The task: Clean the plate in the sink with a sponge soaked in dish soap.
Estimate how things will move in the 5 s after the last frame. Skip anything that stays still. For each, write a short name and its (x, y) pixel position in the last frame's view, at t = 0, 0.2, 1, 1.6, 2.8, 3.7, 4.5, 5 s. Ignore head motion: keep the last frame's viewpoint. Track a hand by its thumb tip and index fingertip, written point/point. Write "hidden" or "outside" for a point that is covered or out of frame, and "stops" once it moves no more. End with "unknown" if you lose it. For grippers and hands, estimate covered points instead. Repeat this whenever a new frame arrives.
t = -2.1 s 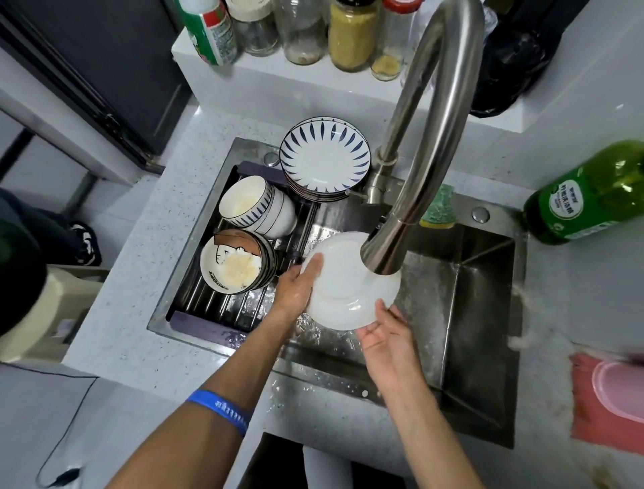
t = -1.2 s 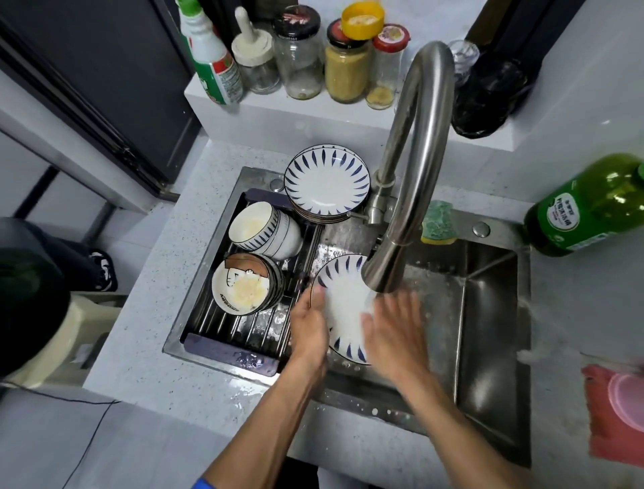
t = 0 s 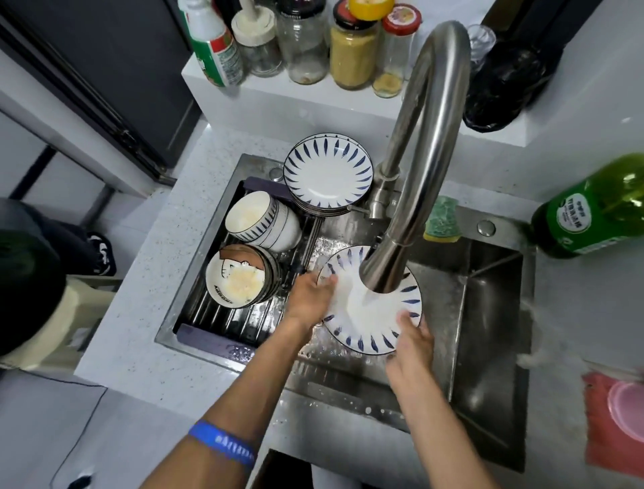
white plate with blue petal rim: (369, 300) (329, 286) (317, 168) (329, 163) stops
white bowl with brown cartoon print: (236, 276) (236, 276) (236, 276) (238, 275) (369, 340) (369, 343) (362, 312) (374, 311)
left hand: (336, 282)/(331, 277) (300, 297)/(297, 285) (290, 184)/(268, 179) (227, 251)/(220, 243) (348, 341)/(359, 327) (343, 340)/(346, 326) (376, 293)/(373, 301) (402, 289)/(393, 295)
right hand: (394, 312)/(395, 302) (352, 298)/(345, 295) (376, 304)/(361, 293) (272, 274)/(283, 269) (378, 354)/(375, 339) (392, 347)/(395, 348) (359, 309)/(353, 303) (385, 300)/(373, 294)

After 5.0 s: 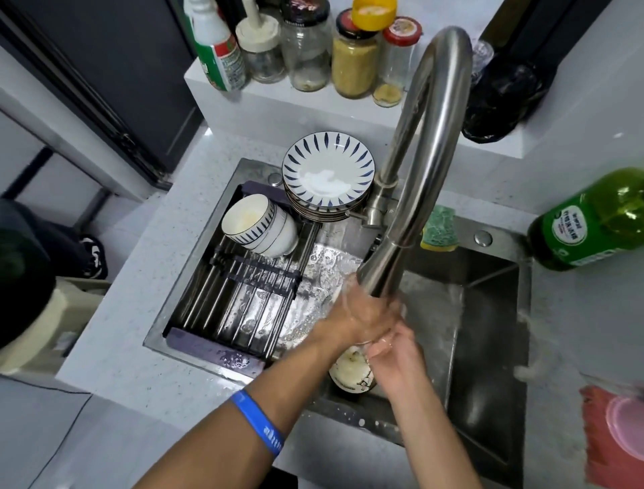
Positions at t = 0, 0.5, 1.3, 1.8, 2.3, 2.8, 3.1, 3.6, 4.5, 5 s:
white bowl with brown cartoon print: (370, 318) (352, 296) (357, 286) (367, 313) (352, 299) (357, 315) (347, 304) (346, 312) (359, 315) (341, 299)
left hand: (399, 296)/(390, 302) (348, 285)/(353, 288) (338, 292)/(345, 282) (360, 298)/(354, 294) (330, 282)/(346, 280) (361, 326)/(367, 314) (361, 345)/(359, 329) (338, 325)/(340, 311) (358, 295)/(356, 295) (360, 303)/(341, 283)
right hand: (382, 306)/(370, 301) (349, 313)/(341, 313) (354, 338)/(347, 335) (371, 365)/(354, 359) (342, 309)/(339, 311) (369, 296)/(353, 305) (376, 316)/(368, 289) (375, 302)/(366, 294) (365, 364)/(353, 354) (345, 316)/(341, 302)

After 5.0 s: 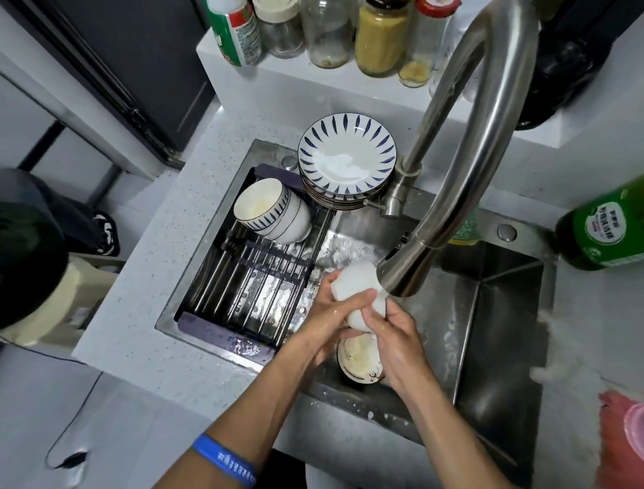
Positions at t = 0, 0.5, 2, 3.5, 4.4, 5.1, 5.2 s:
white bowl with brown cartoon print: (358, 294) (263, 286) (255, 302) stops
white bowl with brown cartoon print: (362, 357) (364, 353) (359, 293) (367, 286) (360, 300) (379, 308) (385, 309)
left hand: (377, 299)/(357, 276) (284, 308)/(262, 268) (342, 274)/(355, 290) (366, 283)/(357, 275) (350, 283)/(354, 283) (371, 292)/(368, 289) (380, 287)/(374, 286)
right hand: (360, 311)/(356, 296) (389, 352)/(397, 345) (353, 327)/(359, 309) (363, 338)/(346, 317) (368, 337)/(351, 332) (375, 355)/(366, 354) (372, 351)/(366, 350)

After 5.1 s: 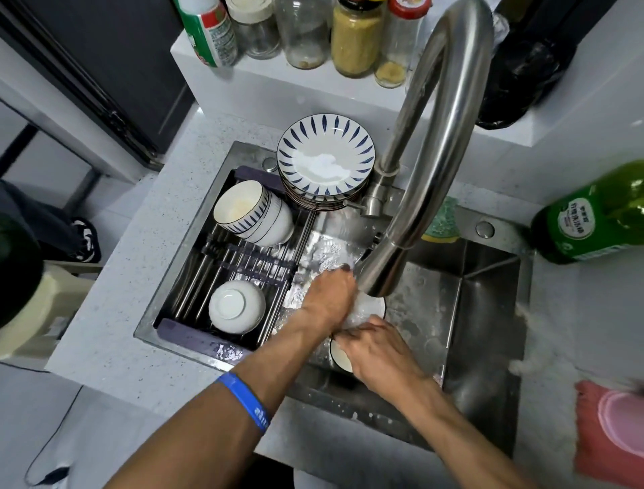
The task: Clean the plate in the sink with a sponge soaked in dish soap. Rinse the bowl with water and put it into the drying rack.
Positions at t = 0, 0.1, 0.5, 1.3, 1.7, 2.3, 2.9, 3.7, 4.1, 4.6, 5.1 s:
white bowl with brown cartoon print: (360, 308) (366, 308) (349, 300) (342, 289) (344, 291) (357, 299) (298, 287) (243, 300) (236, 305) stops
white bowl with dark rim: (348, 352) (348, 352) (348, 352) (348, 352) (348, 352) (348, 352) (348, 352) (359, 343) (344, 303) (351, 280) (355, 275)
left hand: (353, 293)/(350, 290) (361, 287)/(355, 286) (365, 292)/(371, 289) (328, 283)/(327, 267) (321, 284)/(331, 284) (349, 292)/(344, 283) (315, 288)/(290, 258) (273, 302)/(246, 267) (332, 295)/(335, 290) (334, 256)/(339, 256) (344, 246)/(349, 255)
right hand: (357, 355)/(349, 354) (354, 351)/(348, 350) (353, 313)/(346, 316) (342, 350)/(320, 316) (330, 333)/(318, 312) (366, 347)/(351, 343) (311, 327)/(304, 305) (384, 344)/(386, 347) (367, 321)/(365, 321) (340, 323)/(326, 290) (349, 307)/(355, 315)

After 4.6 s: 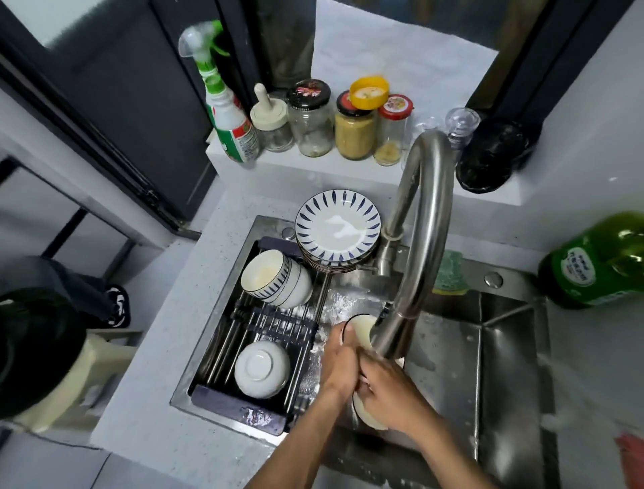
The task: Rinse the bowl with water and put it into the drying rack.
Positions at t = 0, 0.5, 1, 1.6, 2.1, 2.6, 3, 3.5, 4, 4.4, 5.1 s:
white bowl with dark rim: (368, 341) (371, 337) (385, 363) (374, 351) (373, 347) (367, 341) (362, 339) (385, 343) (382, 356) (345, 347) (317, 346)
left hand: (350, 318)/(356, 316) (359, 308)/(365, 314) (393, 349)/(382, 335) (362, 325)/(377, 335) (352, 333)/(352, 334) (350, 338)/(353, 323) (349, 362)/(353, 355) (360, 343)/(374, 326) (367, 338)/(369, 329) (333, 331)/(343, 337) (338, 352)/(302, 317)
right hand: (362, 383)/(346, 350) (369, 366)/(375, 374) (380, 373)/(375, 363) (387, 349)/(381, 335) (363, 396)/(349, 357) (367, 388)/(354, 383) (376, 393)/(374, 392) (390, 404)/(380, 397) (373, 391)/(371, 392) (346, 380)/(348, 359) (357, 374)/(355, 361)

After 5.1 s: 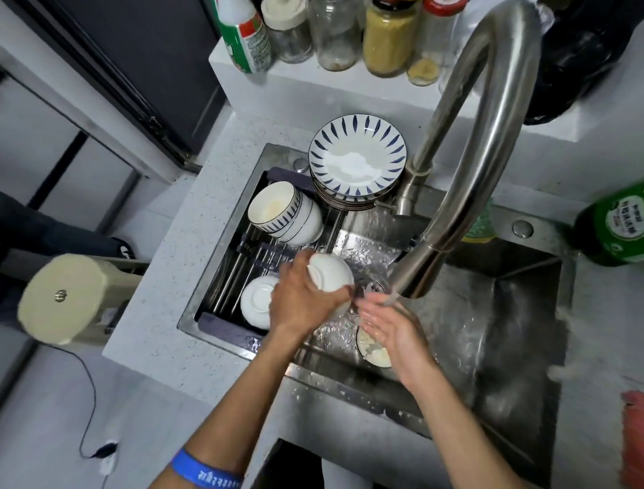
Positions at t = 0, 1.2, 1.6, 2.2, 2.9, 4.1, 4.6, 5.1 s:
white bowl with dark rim: (327, 282) (265, 304) stops
white bowl with dark rim: (379, 343) (372, 306) (378, 289) (380, 300) (371, 298) (382, 291) (364, 293) (388, 300)
left hand: (349, 290)/(313, 252) (366, 296)/(361, 287) (385, 278)/(373, 280) (371, 277)/(383, 291) (346, 284)/(347, 270) (361, 296)/(370, 274) (347, 290)/(346, 281) (411, 291)/(400, 282)
right hand: (367, 313)/(366, 300) (383, 331)/(370, 332) (377, 303)/(374, 301) (393, 300)/(389, 290) (361, 341)/(351, 295) (375, 349)/(361, 332) (369, 331)/(354, 324) (401, 358)/(388, 348)

